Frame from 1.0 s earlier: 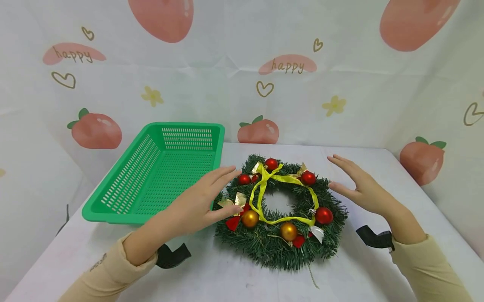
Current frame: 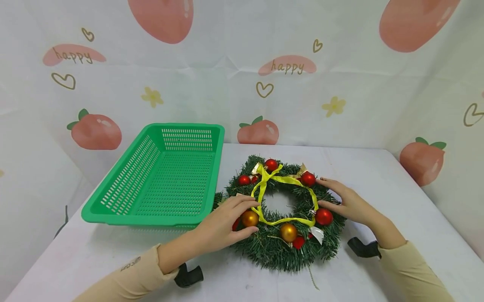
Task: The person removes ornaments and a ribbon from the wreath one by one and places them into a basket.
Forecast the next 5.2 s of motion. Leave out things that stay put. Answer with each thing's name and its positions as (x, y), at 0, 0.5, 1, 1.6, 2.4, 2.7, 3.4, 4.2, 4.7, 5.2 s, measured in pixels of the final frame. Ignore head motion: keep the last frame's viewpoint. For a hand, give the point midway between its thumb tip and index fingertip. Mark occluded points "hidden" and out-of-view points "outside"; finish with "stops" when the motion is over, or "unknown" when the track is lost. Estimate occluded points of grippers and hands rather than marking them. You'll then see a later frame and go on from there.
gold ball ornament: (250, 218) (250, 218) (250, 219) (251, 218) (247, 198) (237, 176) (197, 136) (175, 144) (169, 147) (159, 160)
left hand: (256, 219) (256, 219) (255, 221) (255, 221) (251, 202) (239, 179) (197, 137) (174, 143) (167, 145) (166, 144)

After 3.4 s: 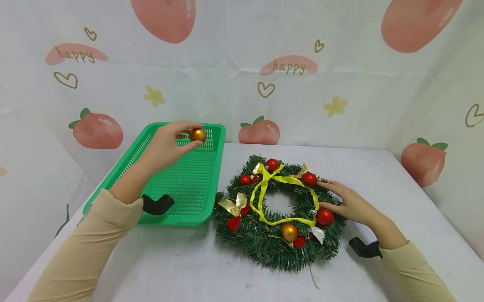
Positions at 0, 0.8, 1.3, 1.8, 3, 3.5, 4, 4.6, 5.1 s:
gold ball ornament: (198, 135) (176, 144) (170, 146) (161, 159) stops
left hand: (198, 136) (175, 142) (168, 144) (168, 144) (236, 157) (251, 169) (260, 171) (258, 173) (257, 178)

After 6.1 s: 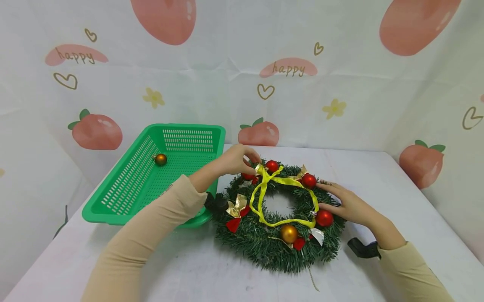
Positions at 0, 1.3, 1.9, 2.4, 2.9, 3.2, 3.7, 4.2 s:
red ball ornament: (248, 174) (232, 159) (207, 149) (192, 149) (184, 149) (207, 153) stops
left hand: (256, 169) (233, 152) (207, 142) (191, 141) (183, 141) (177, 139) (188, 136) (229, 156)

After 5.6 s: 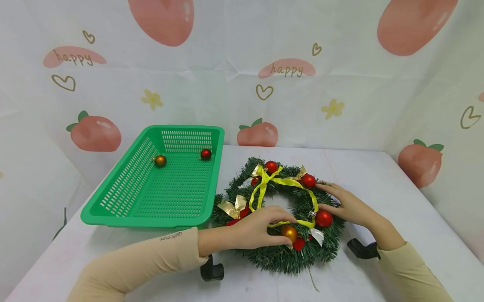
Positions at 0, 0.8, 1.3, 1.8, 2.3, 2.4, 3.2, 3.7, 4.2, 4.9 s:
gold ball ornament: (289, 234) (289, 235) (288, 233) (287, 226) (283, 215) (282, 212) (263, 187) (248, 171) (234, 157) (210, 142)
left hand: (293, 235) (291, 237) (289, 234) (288, 228) (285, 217) (284, 215) (262, 190) (245, 172) (231, 158) (206, 142)

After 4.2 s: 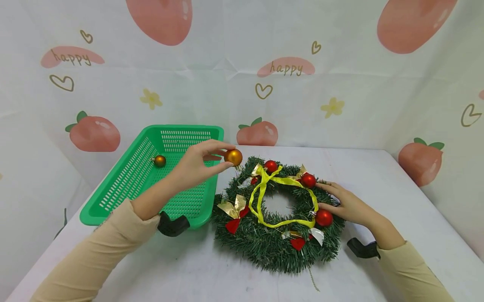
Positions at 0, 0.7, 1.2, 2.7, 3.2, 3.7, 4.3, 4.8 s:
gold ball ornament: (234, 157) (210, 141) (199, 141) (179, 151) (173, 152) (167, 154) stops
left hand: (231, 158) (206, 141) (196, 140) (173, 140) (184, 139) (230, 146) (269, 160) (272, 162)

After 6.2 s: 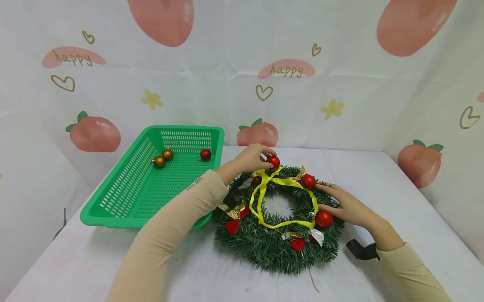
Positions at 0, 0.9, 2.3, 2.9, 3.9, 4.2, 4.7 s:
red ball ornament: (273, 162) (266, 161) (209, 142) (192, 140) (183, 148) (184, 163) hidden
left hand: (273, 162) (265, 160) (205, 142) (187, 139) (180, 146) (177, 143) (224, 141)

